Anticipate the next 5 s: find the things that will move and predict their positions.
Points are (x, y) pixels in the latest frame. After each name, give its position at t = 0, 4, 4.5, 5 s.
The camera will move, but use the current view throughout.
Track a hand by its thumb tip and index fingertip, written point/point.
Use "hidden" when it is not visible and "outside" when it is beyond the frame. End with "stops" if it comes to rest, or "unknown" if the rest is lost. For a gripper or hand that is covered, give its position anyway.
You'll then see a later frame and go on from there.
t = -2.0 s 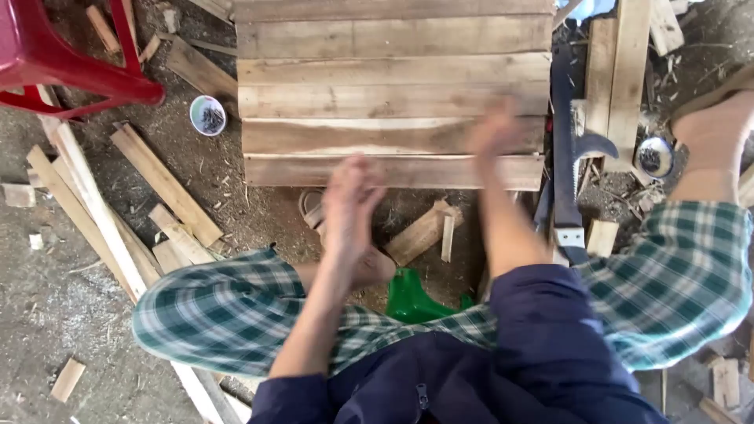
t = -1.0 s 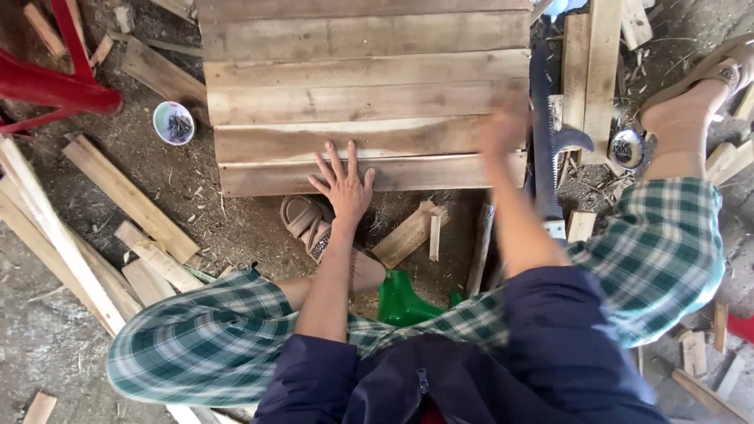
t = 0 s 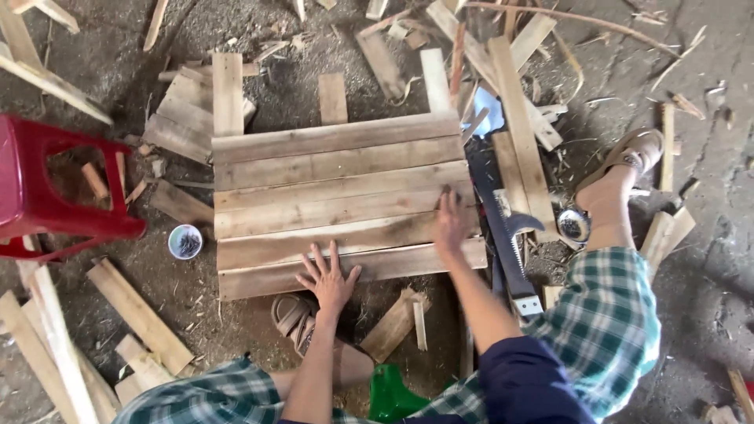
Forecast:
small piece of sandpaper: (449, 194) (420, 179) (425, 189) (423, 198)
right hand: (441, 210)/(442, 192) (421, 198)/(414, 181) (426, 205)/(418, 190) (424, 211)/(415, 198)

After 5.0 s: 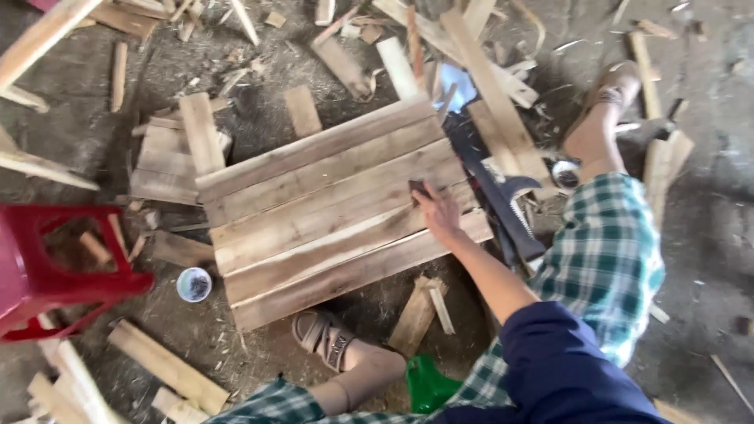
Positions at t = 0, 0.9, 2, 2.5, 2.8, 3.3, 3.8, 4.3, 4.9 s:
small piece of sandpaper: (418, 191) (411, 192) (471, 188) (474, 182) (437, 177) (428, 180) (433, 165) (434, 163) (348, 173)
left hand: (16, 234)/(18, 222) (116, 301)/(121, 285) outside (19, 352)/(36, 318) (84, 332)/(92, 307) (302, 227)/(282, 203) (320, 230)/(295, 212) (323, 228)/(297, 211) (329, 225)/(303, 207)
right hand: (422, 203)/(410, 192) (413, 206)/(405, 194) (464, 207)/(467, 197) (470, 187)/(474, 183) (435, 188)/(429, 179) (426, 192)/(424, 182) (423, 177)/(423, 168) (424, 179)/(426, 166) (348, 184)/(345, 168)

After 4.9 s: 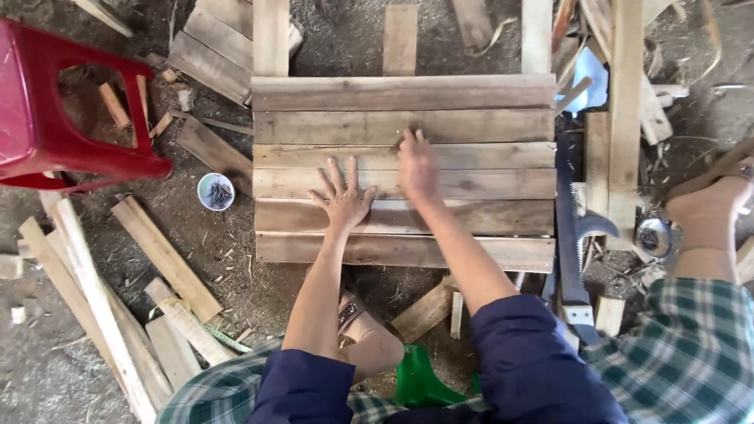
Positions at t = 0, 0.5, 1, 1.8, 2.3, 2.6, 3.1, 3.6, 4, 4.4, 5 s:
small piece of sandpaper: (410, 137) (396, 129) (396, 126) (527, 124) (513, 177) (439, 214) (442, 235) (462, 250) (444, 258) (423, 255) (422, 216)
left hand: (373, 186)/(351, 157) (375, 188)/(353, 159) (373, 186)/(350, 157) (375, 190)/(352, 160) (375, 193)/(354, 164) (385, 213)/(378, 187) (386, 229)/(380, 205) (368, 235)/(354, 215) (298, 238)/(278, 254) (304, 240)/(306, 256) (430, 241)/(430, 215)
right hand: (405, 148)/(410, 130) (394, 140)/(395, 123) (399, 142)/(400, 132) (509, 127)/(517, 119) (495, 193)/(502, 175) (442, 227)/(436, 215) (440, 249)/(434, 233) (462, 257)/(455, 248) (454, 262)/(444, 250) (431, 265)/(424, 257) (473, 243)/(473, 228)

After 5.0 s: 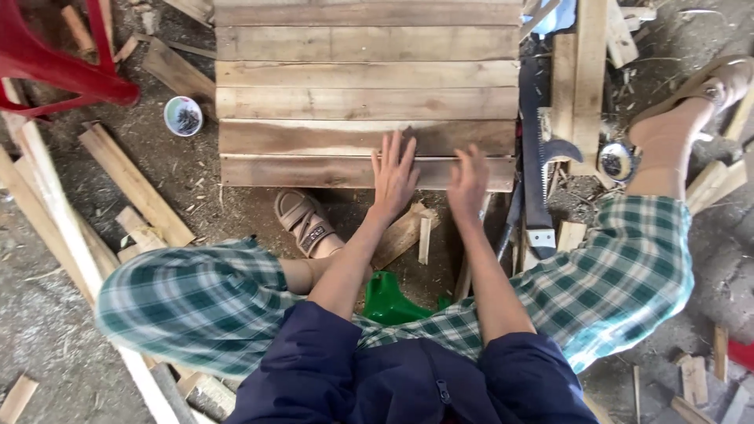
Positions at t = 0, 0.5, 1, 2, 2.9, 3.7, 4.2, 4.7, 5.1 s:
small piece of sandpaper: (404, 140) (430, 135) (404, 87) (409, 121) (277, 98) (279, 41) (258, 41) (331, 18) (450, 50)
left hand: (413, 166)/(411, 138) (433, 137)/(443, 124) (398, 77)/(400, 69) (406, 124)/(412, 115) (285, 102)/(284, 98) (297, 56)/(277, 37) (253, 40)/(252, 38) (352, 21)/(346, 20) (455, 61)/(460, 53)
right hand: (454, 167)/(454, 151) (470, 172)/(475, 153) (473, 173)/(476, 155) (470, 171)/(470, 155) (470, 172)/(470, 156) (462, 178)/(465, 157) (459, 179)/(463, 159) (461, 184)/(468, 163) (467, 177)/(470, 155)

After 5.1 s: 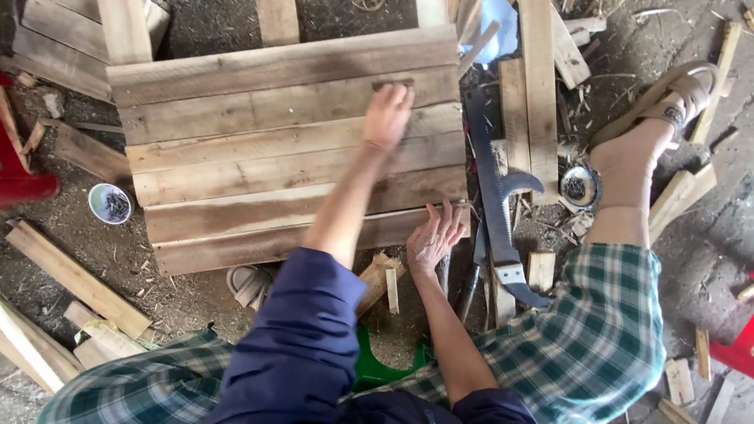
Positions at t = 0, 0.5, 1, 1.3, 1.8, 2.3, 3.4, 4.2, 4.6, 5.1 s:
small piece of sandpaper: (392, 88) (282, 135) (246, 209) (223, 219) (170, 220) (202, 226) (289, 197) (376, 282) (377, 263) (377, 263)
wooden slatted panel: (293, 147) (293, 147) (302, 149) (304, 158) (237, 154) (223, 152) (200, 168) stops
claw hammer with wooden handle: (443, 271) (443, 271) (443, 271) (443, 271) (443, 271) (443, 271) (443, 271) (443, 271) (443, 271) (419, 247)
left hand: (400, 99)/(404, 91) (276, 136)/(284, 128) (235, 225)/(227, 217) (225, 240)/(219, 230) (181, 235)/(167, 232) (223, 249)/(227, 240) (294, 216)/(284, 215) (366, 166)/(353, 133) (366, 164)/(357, 131) (359, 160)/(360, 134)
right hand: (428, 225)/(429, 204) (458, 198)/(463, 189) (455, 200)/(458, 190) (452, 209)/(456, 202) (375, 235)/(399, 219) (363, 238)/(369, 228) (392, 221)/(398, 202) (379, 280)/(376, 264) (421, 245)/(447, 236) (412, 226)/(417, 221)

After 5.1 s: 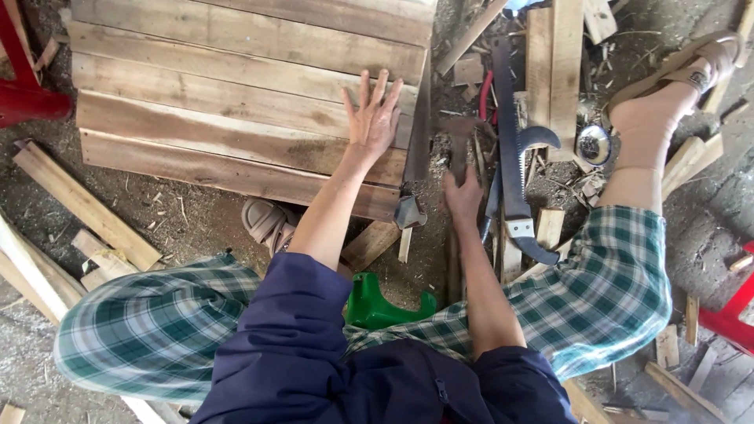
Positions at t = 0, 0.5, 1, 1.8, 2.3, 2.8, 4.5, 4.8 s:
claw hammer with wooden handle: (457, 194) (443, 137) (463, 190) (453, 202) (480, 144) (441, 42) (430, 183) (515, 187)
left hand: (398, 108)/(403, 78) (398, 113)/(400, 80) (417, 100)/(402, 88) (395, 109)/(399, 81) (395, 110)/(401, 80) (394, 112)/(393, 77) (395, 108)/(396, 73) (389, 102)/(387, 71)
right hand: (447, 177)/(452, 174) (439, 135)/(454, 112) (452, 182)/(472, 165) (451, 174)/(469, 144) (447, 140)/(460, 148) (439, 91)/(441, 96) (427, 181)/(430, 175) (487, 182)/(501, 180)

